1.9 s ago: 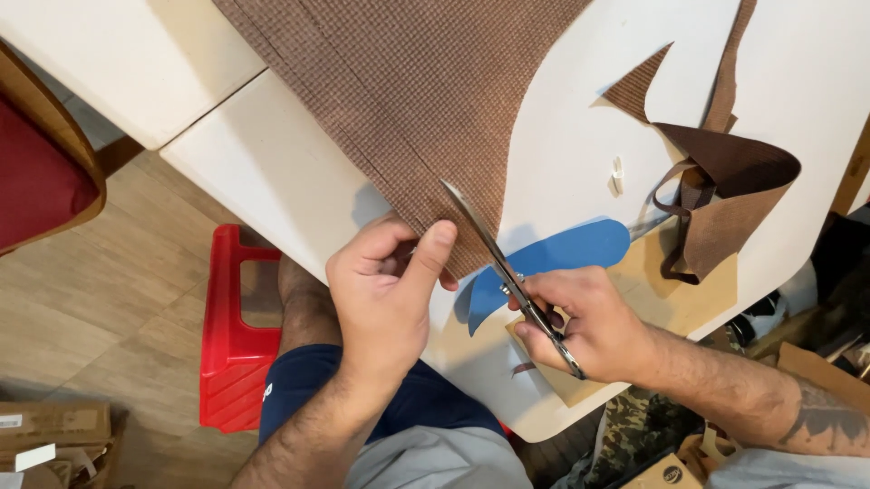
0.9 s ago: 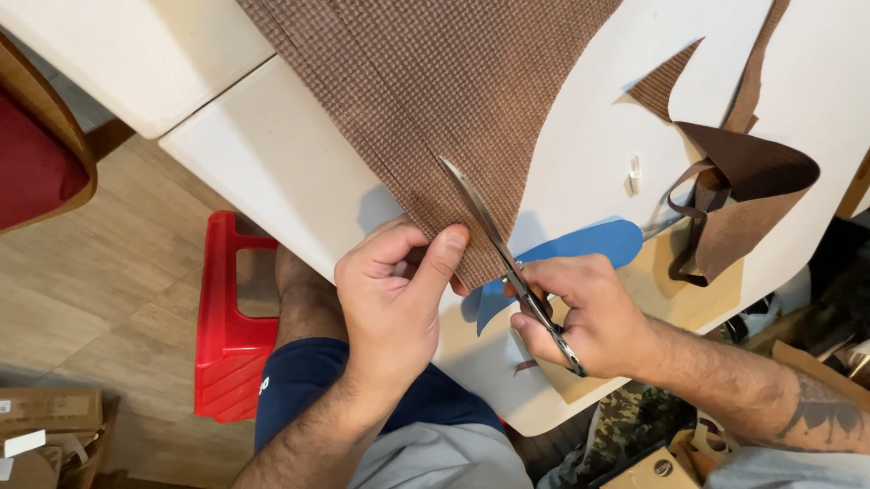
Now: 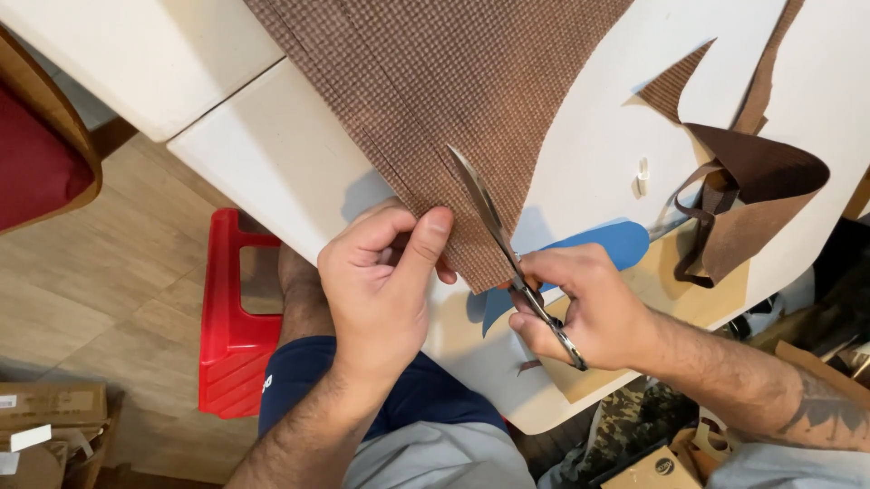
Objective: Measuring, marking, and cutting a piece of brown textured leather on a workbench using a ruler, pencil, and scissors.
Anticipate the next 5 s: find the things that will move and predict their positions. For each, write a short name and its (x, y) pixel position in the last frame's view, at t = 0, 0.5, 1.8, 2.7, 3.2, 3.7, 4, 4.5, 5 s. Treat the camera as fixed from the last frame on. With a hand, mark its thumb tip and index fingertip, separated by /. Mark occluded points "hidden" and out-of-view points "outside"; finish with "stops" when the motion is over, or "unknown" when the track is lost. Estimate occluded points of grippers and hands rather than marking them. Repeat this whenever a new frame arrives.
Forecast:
large metal scissors: (517, 269) (512, 260) (497, 236) (497, 235) (497, 233) (481, 205) (478, 204) (480, 205) (464, 183)
large brown textured leather sheet: (442, 88) (441, 92) (436, 71) (429, 68) (424, 49) (418, 37) (421, 42) (414, 31) outside
left hand: (440, 210)/(445, 248) (442, 211)/(439, 257) (417, 168)/(413, 227) (415, 165)/(415, 227) (389, 133)/(393, 188) (387, 134)/(393, 195) (389, 134)/(393, 198) (387, 127)/(391, 183) (358, 85)/(369, 152)
right hand: (507, 314)/(514, 299) (509, 304)/(519, 288) (493, 281)/(493, 263) (517, 279)/(496, 265) (497, 278)/(493, 266) (497, 256)/(491, 239) (503, 258)/(485, 237) (502, 254)/(482, 232) (460, 230)/(480, 218)

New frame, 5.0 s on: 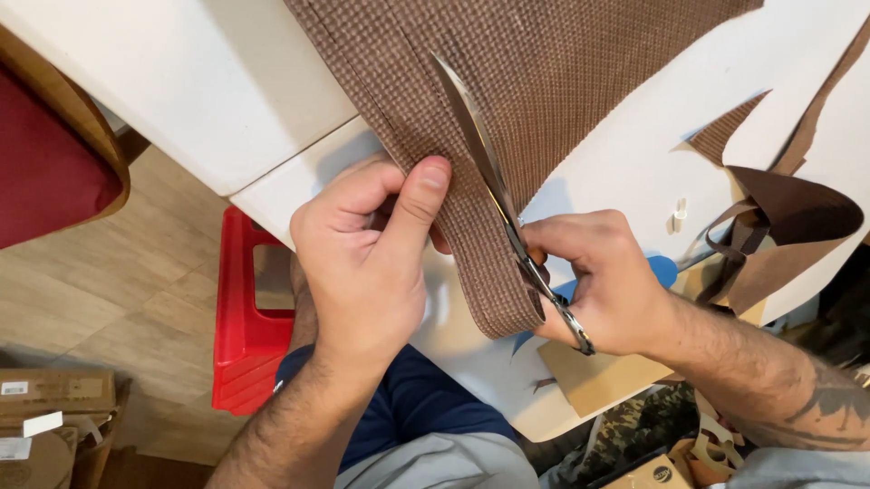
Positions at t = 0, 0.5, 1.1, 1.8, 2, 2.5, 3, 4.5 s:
large metal scissors: (517, 238) (517, 232) (514, 229) (506, 215) (496, 199) (498, 205) (494, 205) (478, 172)
large brown textured leather sheet: (503, 79) (493, 76) (491, 63) (488, 15) (480, 4) (482, 2) outside outside
left hand: (436, 161)/(440, 223) (435, 163)/(434, 234) (436, 163)/(431, 232) (408, 113)/(388, 189) (407, 114)/(380, 193) (409, 117)/(371, 201) (372, 44)/(357, 141) outside/(292, 104)
right hand: (511, 286)/(530, 273) (508, 275)/(528, 265) (512, 269)/(530, 267) (498, 260)/(524, 253) (490, 248)/(507, 236) (499, 248)/(503, 233) (485, 256)/(493, 236) (480, 233)/(490, 216)

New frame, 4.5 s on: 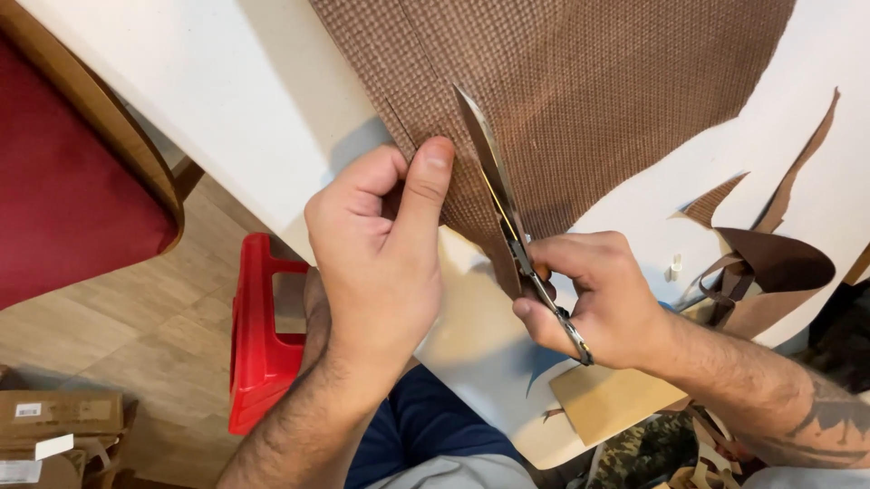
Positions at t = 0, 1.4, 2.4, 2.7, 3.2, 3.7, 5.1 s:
large metal scissors: (518, 249) (508, 224) (505, 194) (500, 192) (491, 164) (492, 171) (478, 135)
large brown textured leather sheet: (544, 92) (538, 48) (530, 7) outside outside outside outside
left hand: (437, 143)/(409, 226) (423, 111)/(413, 186) (401, 82)/(371, 179) (396, 74)/(368, 175) (384, 26)/(341, 137) (386, 29)/(342, 143) (365, 6)/(324, 125)
right hand: (521, 299)/(527, 283) (511, 271)/(518, 259) (504, 243)/(504, 220) (501, 242)/(508, 231) (489, 229)/(518, 217) (496, 229)/(500, 212) (487, 199)/(510, 194)

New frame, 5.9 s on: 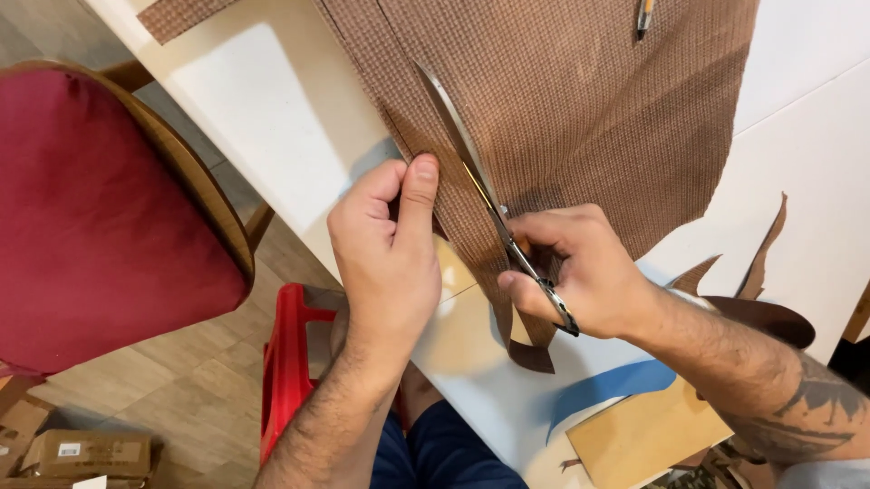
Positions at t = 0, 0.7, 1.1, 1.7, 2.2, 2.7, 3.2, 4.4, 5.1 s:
large metal scissors: (499, 221) (498, 228) (499, 223) (488, 197) (486, 202) (470, 160) (473, 165) (471, 151) (463, 132)
large brown textured leather sheet: (544, 115) (536, 110) (525, 85) (509, 74) (505, 68) (500, 55) (500, 52) outside outside
left hand: (423, 160)/(402, 228) (423, 160)/(403, 229) (405, 109)/(376, 186) (400, 110)/(371, 187) (402, 111)/(369, 188) (403, 111)/(368, 187) (404, 110)/(366, 187) (380, 41)/(387, 98) (377, 39)/(358, 113)
right hand: (504, 274)/(524, 267) (507, 272)/(538, 273) (502, 278)/(523, 268) (491, 252)/(510, 245) (491, 253)/(514, 250) (477, 219)/(502, 217) (480, 219)/(502, 220) (477, 222)/(502, 217) (465, 191)/(479, 177)

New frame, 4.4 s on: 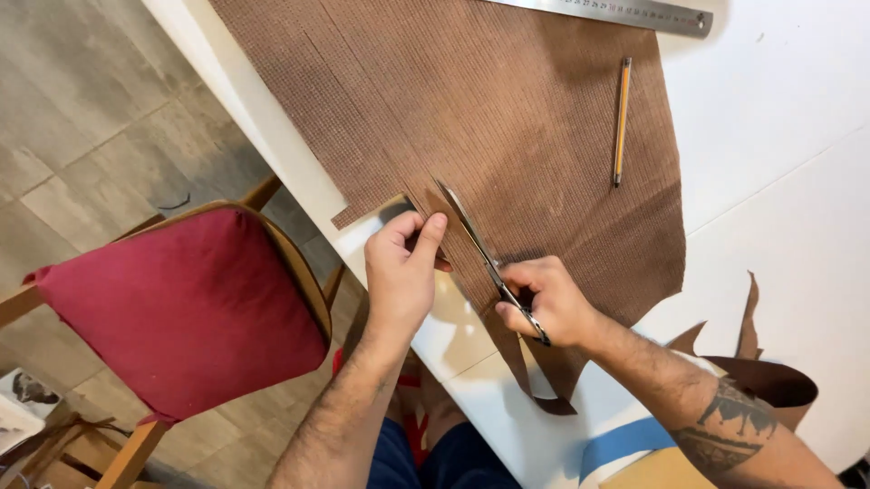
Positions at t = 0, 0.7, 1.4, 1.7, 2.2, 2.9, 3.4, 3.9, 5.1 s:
large metal scissors: (491, 268) (485, 261) (486, 262) (488, 265) (475, 246) (476, 249) (474, 243) (464, 225) (455, 215)
large brown textured leather sheet: (483, 136) (452, 110) (447, 111) (446, 111) (447, 108) (447, 108) (447, 107) (446, 107) (425, 65)
left hand: (438, 220)/(442, 247) (437, 221)/(429, 260) (438, 223)/(419, 259) (438, 224)/(419, 260) (437, 222)/(422, 259) (437, 223)/(417, 261) (414, 202)/(400, 227) (415, 203)/(405, 209) (367, 144)/(313, 94)
right hand: (496, 311)/(513, 306) (487, 296)/(495, 286) (489, 291)/(501, 287) (491, 293)/(499, 287) (482, 280)/(490, 271) (486, 279)/(497, 276) (477, 277)/(492, 271) (470, 258)/(477, 253) (461, 253)/(478, 247)

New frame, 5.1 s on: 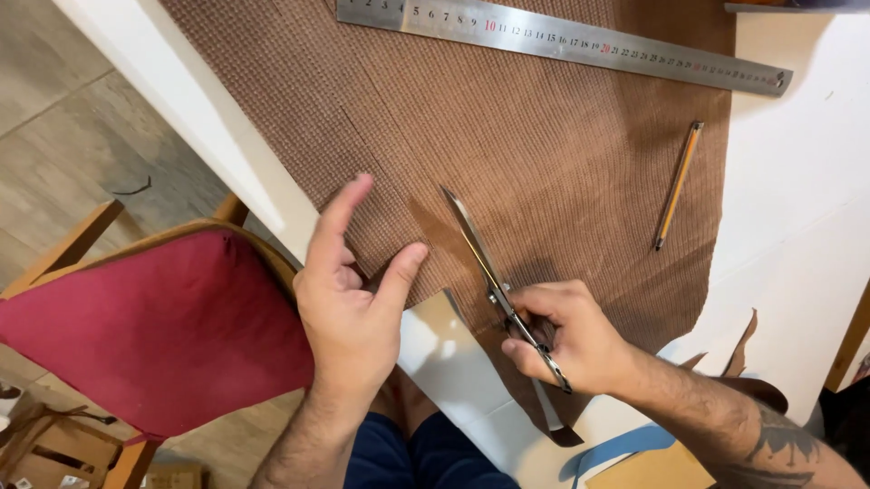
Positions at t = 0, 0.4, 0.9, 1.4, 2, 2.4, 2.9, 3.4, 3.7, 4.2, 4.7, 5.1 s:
large metal scissors: (499, 293) (493, 281) (494, 284) (479, 258) (475, 254) (471, 246) (475, 252) (463, 232) (459, 221) (459, 224) (460, 222) (442, 192)
large brown textured leather sheet: (496, 156) (488, 150) (483, 144) (478, 140) (473, 135) (473, 134) stops
left hand: (420, 246)/(353, 183) (423, 251)/(382, 201) (421, 252)/(379, 201) (420, 255)/(381, 205) (419, 254)/(379, 201) (418, 253)/(380, 202) (417, 255)/(381, 204) (417, 257)/(380, 204) (416, 258)/(378, 203) (415, 257)/(378, 205) (415, 259)/(377, 205) (415, 264)/(377, 211)
right hand: (507, 341)/(525, 333) (501, 326)/(506, 317) (506, 323)/(508, 321) (486, 308)/(478, 288) (482, 297)/(479, 287) (476, 296)/(471, 280) (481, 295)/(483, 288) (467, 286)/(464, 269) (464, 272)/(469, 260) (464, 272)/(477, 265) (465, 276)/(473, 263) (446, 248)/(462, 236)

